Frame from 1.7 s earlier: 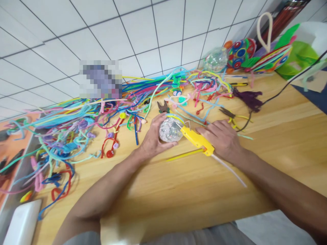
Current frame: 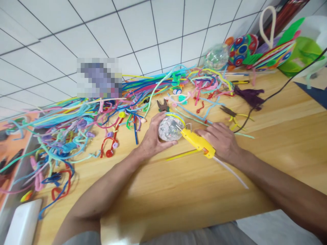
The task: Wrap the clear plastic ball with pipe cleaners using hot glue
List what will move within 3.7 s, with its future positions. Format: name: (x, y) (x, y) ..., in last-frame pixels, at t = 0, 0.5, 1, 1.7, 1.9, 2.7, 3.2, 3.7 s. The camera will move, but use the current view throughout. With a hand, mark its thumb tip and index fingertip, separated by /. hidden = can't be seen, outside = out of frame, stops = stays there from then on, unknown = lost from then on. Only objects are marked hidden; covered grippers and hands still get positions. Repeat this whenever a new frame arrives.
right hand: (200, 141)/(193, 131) (200, 139)/(195, 131) (200, 140)/(196, 132) (203, 144)/(196, 134) stops

